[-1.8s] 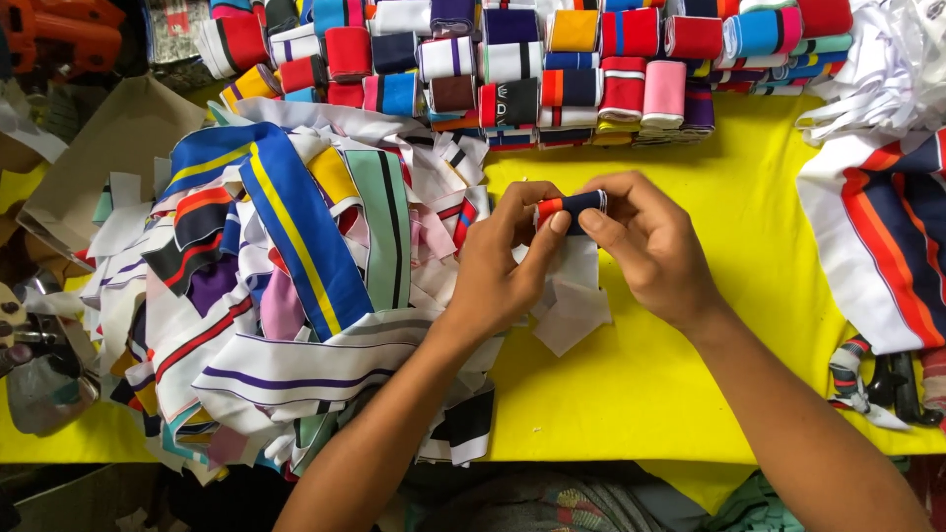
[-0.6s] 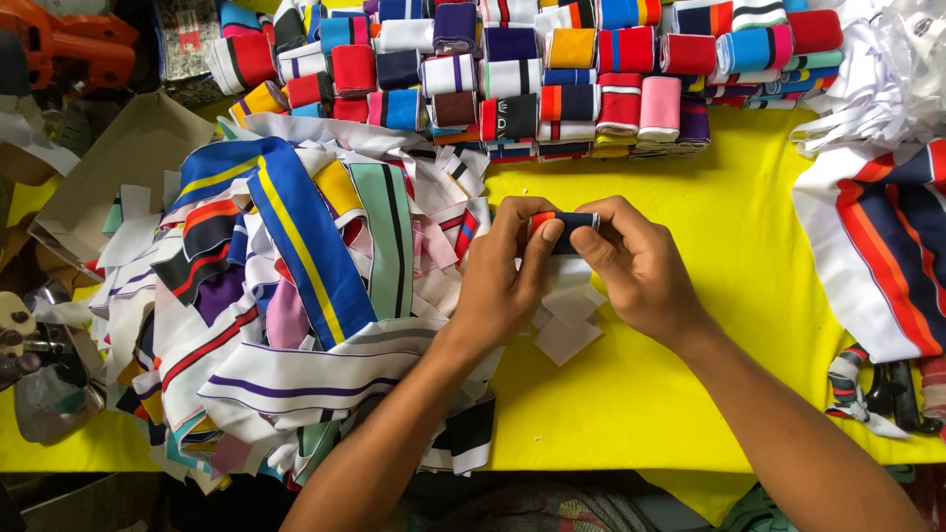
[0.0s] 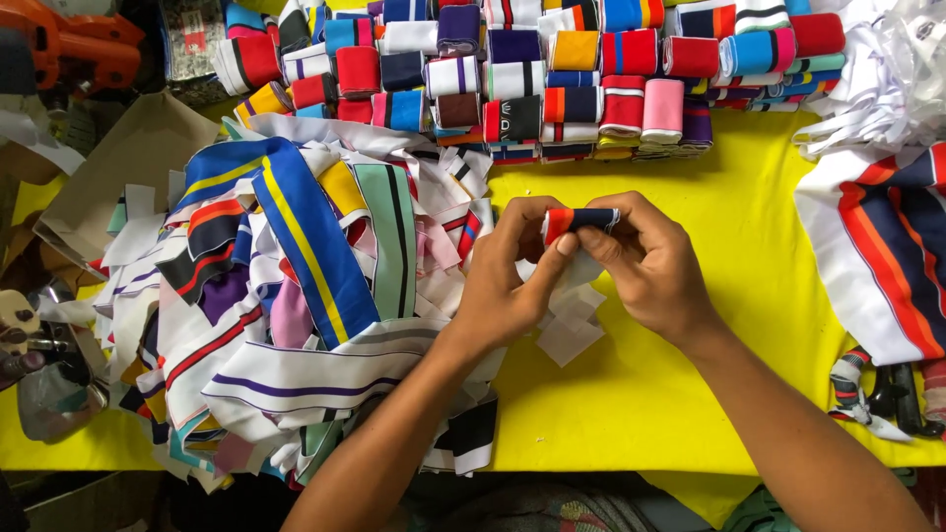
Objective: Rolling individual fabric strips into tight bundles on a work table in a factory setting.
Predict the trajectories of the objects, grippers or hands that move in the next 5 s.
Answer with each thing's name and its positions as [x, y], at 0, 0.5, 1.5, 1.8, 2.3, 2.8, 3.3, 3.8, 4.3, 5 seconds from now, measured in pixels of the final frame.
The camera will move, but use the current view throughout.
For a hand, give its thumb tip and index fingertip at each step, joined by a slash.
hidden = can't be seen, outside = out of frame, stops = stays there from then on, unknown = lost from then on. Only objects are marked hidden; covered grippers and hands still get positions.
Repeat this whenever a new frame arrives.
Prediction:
navy and orange striped fabric strip: [579, 222] [577, 239] [558, 217] [559, 220] [558, 218] [579, 214] [576, 232] [571, 220] stops
left hand: [569, 239]/[566, 211] [535, 224]/[565, 215] [546, 225]/[546, 209] [548, 224]/[556, 205] [543, 228]/[551, 209] [562, 236]/[568, 202] [561, 222]/[564, 196] [563, 229]/[558, 203] [559, 230]/[564, 204] [552, 231]/[555, 206]
right hand: [592, 232]/[583, 223] [610, 239]/[592, 218] [567, 248]/[559, 187] [582, 252]/[561, 182] [581, 247]/[565, 198] [598, 229]/[592, 205] [622, 233]/[594, 208] [583, 232]/[578, 219] [591, 225]/[581, 223] [593, 235]/[584, 206]

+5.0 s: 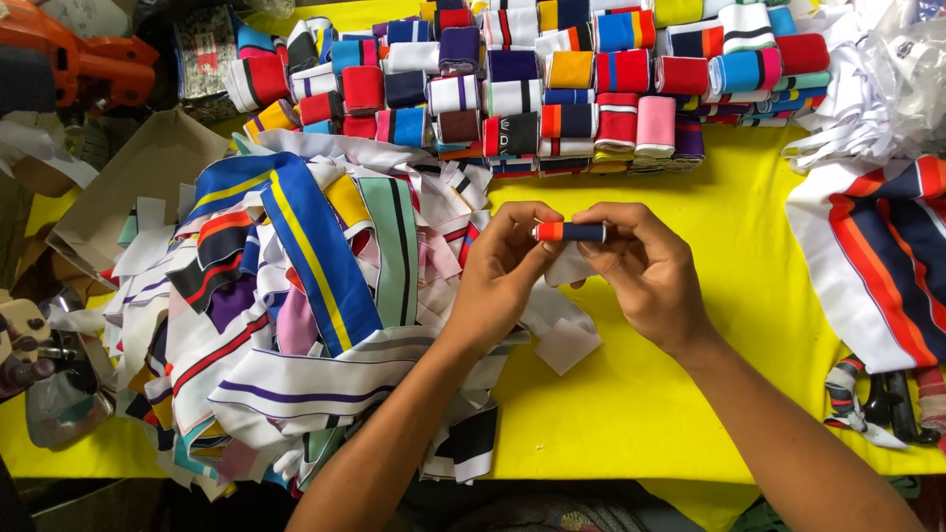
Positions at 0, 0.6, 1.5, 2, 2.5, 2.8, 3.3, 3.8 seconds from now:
navy and orange striped fabric strip: [571, 232] [570, 239] [569, 232] [569, 234] [567, 240] [563, 239] [714, 143] [693, 134]
left hand: [549, 241]/[552, 218] [555, 235]/[556, 206] [558, 235]/[560, 220] [563, 237]/[562, 221] [558, 235]/[559, 226] [552, 230]/[554, 222] [590, 271]/[581, 271] [589, 278]/[581, 275]
right hand: [589, 245]/[580, 217] [608, 236]/[579, 213] [575, 248]/[570, 213] [581, 238]/[579, 206] [578, 241]/[567, 242] [573, 245]/[566, 238] [723, 131]/[727, 113] [690, 123]/[731, 108]

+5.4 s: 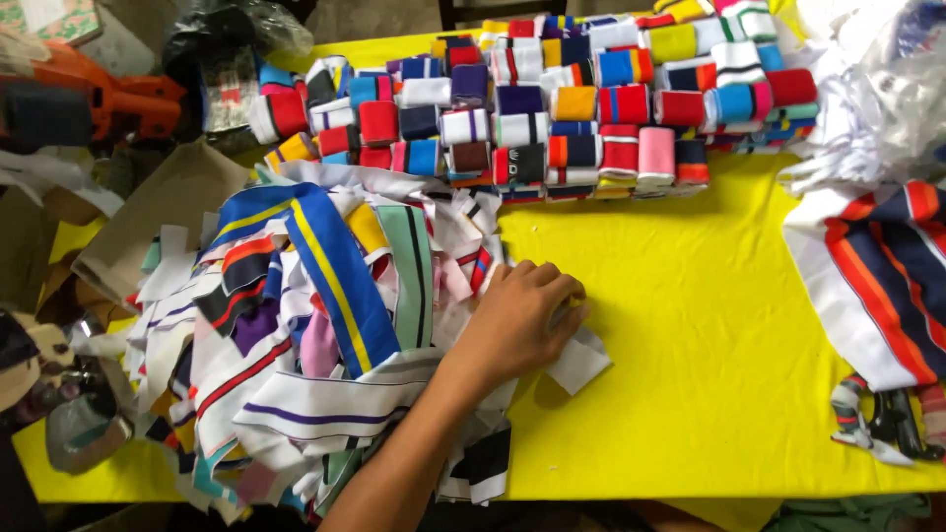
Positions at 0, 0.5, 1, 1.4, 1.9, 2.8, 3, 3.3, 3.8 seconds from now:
white and black fabric strip: [578, 359] [574, 357] [621, 335] [601, 310] [562, 285] [584, 270] [584, 274] [588, 278] [581, 278]
left hand: [577, 311]/[580, 294] [577, 351]/[573, 319] [615, 315]/[624, 316] [584, 279]/[592, 284] [548, 248]/[559, 254] [568, 275]/[555, 238] [550, 254]/[554, 224] [574, 259]/[578, 239] [578, 264]/[580, 248]

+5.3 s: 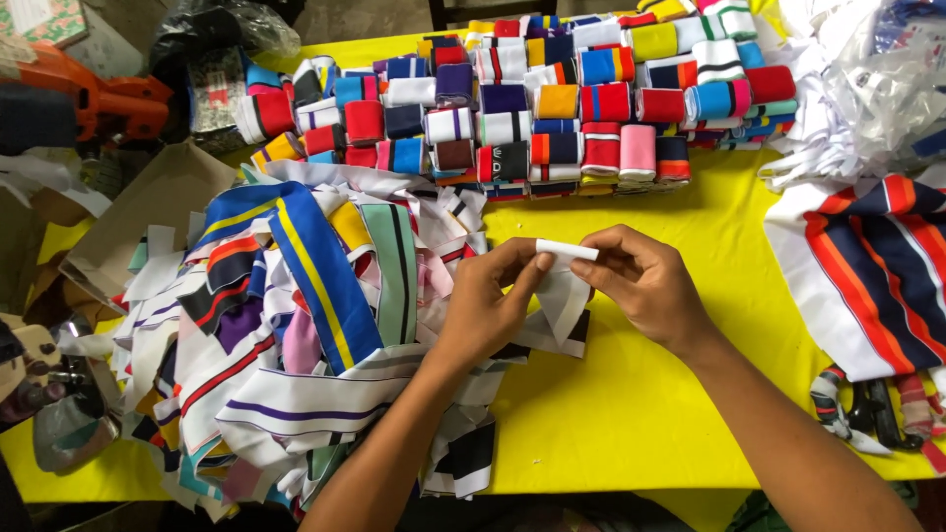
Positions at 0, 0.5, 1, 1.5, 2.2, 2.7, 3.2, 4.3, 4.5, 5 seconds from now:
white and black fabric strip: [565, 266] [567, 266] [564, 282] [559, 282] [601, 257] [597, 252] [594, 257] [611, 268] [596, 267] [574, 276]
left hand: [550, 266]/[556, 250] [547, 264]/[552, 243] [524, 260]/[544, 251] [556, 271]/[550, 242] [584, 316]/[575, 307] [589, 298]/[594, 310] [595, 342]/[583, 342] [598, 330]/[608, 319] [551, 279]/[551, 286] [561, 280]/[567, 259]
right hand: [582, 267]/[577, 253] [582, 264]/[574, 247] [594, 266]/[578, 257] [580, 263]/[571, 255] [645, 218]/[649, 204] [638, 219]/[644, 209] [629, 230]/[631, 217] [638, 221]/[639, 213] [632, 225]/[632, 213] [588, 269]/[579, 255]

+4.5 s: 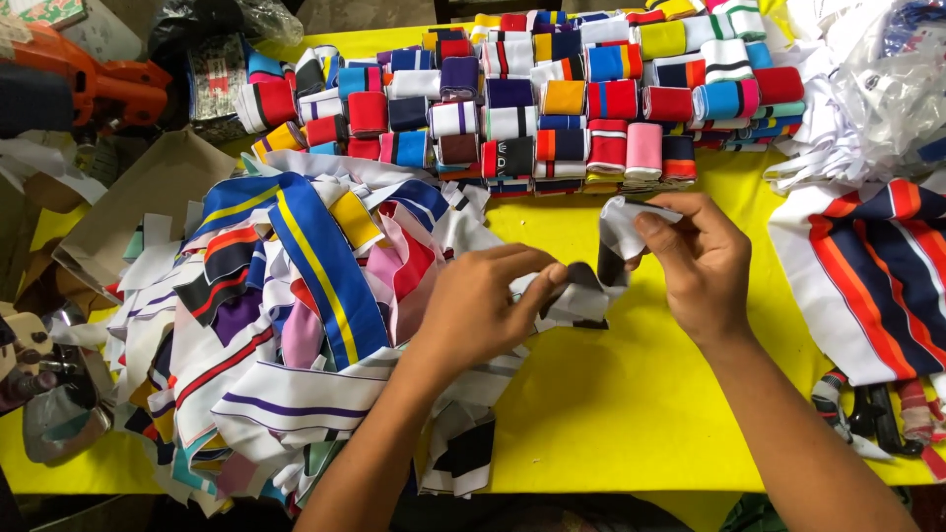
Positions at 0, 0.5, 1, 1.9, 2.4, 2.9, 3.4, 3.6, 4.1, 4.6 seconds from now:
white and black fabric strip: [606, 263] [583, 272] [577, 270] [583, 274] [579, 261] [573, 252] [576, 262] [574, 270] [571, 258] [575, 258]
left hand: [561, 274]/[560, 281] [571, 275]/[577, 253] [564, 261]/[570, 261] [559, 277]/[571, 260] [569, 273]/[570, 260] [563, 274]/[557, 265] [552, 260]/[569, 242] [533, 255]/[564, 247] [562, 265]/[567, 235] [568, 264]/[567, 248]
right hand: [643, 221]/[643, 209] [597, 265]/[588, 250] [584, 272]/[578, 267] [610, 268]/[600, 255] [587, 272]/[582, 237] [590, 264]/[583, 251] [597, 268]/[587, 250] [608, 268]/[591, 260] [584, 262]/[578, 238] [587, 261]/[582, 252]

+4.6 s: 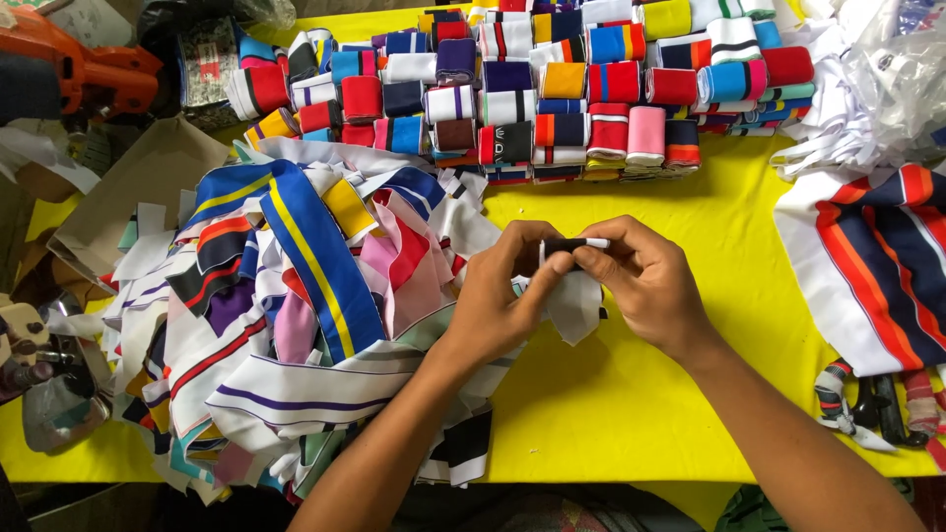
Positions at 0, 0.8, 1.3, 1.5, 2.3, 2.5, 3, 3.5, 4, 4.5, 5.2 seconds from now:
white and black fabric strip: [571, 248] [566, 249] [569, 249] [566, 246] [559, 248] [561, 250] [567, 243] [589, 226] [589, 246] [644, 211] [584, 252]
left hand: [562, 255]/[562, 238] [541, 245]/[560, 233] [554, 255]/[561, 234] [549, 253]/[559, 232] [554, 255]/[557, 224] [553, 253]/[560, 237] [562, 254]/[563, 227] [584, 273]/[557, 280] [578, 280]/[550, 290] [603, 328]/[589, 331] [569, 258]/[562, 223]
right hand: [583, 252]/[578, 243] [581, 261]/[578, 243] [584, 256]/[577, 233] [586, 261]/[577, 242] [587, 257]/[574, 240] [584, 256]/[577, 238] [584, 256]/[574, 242] [606, 241]/[606, 224] [611, 246]/[607, 226] [668, 206]/[668, 190] [624, 260]/[606, 235]

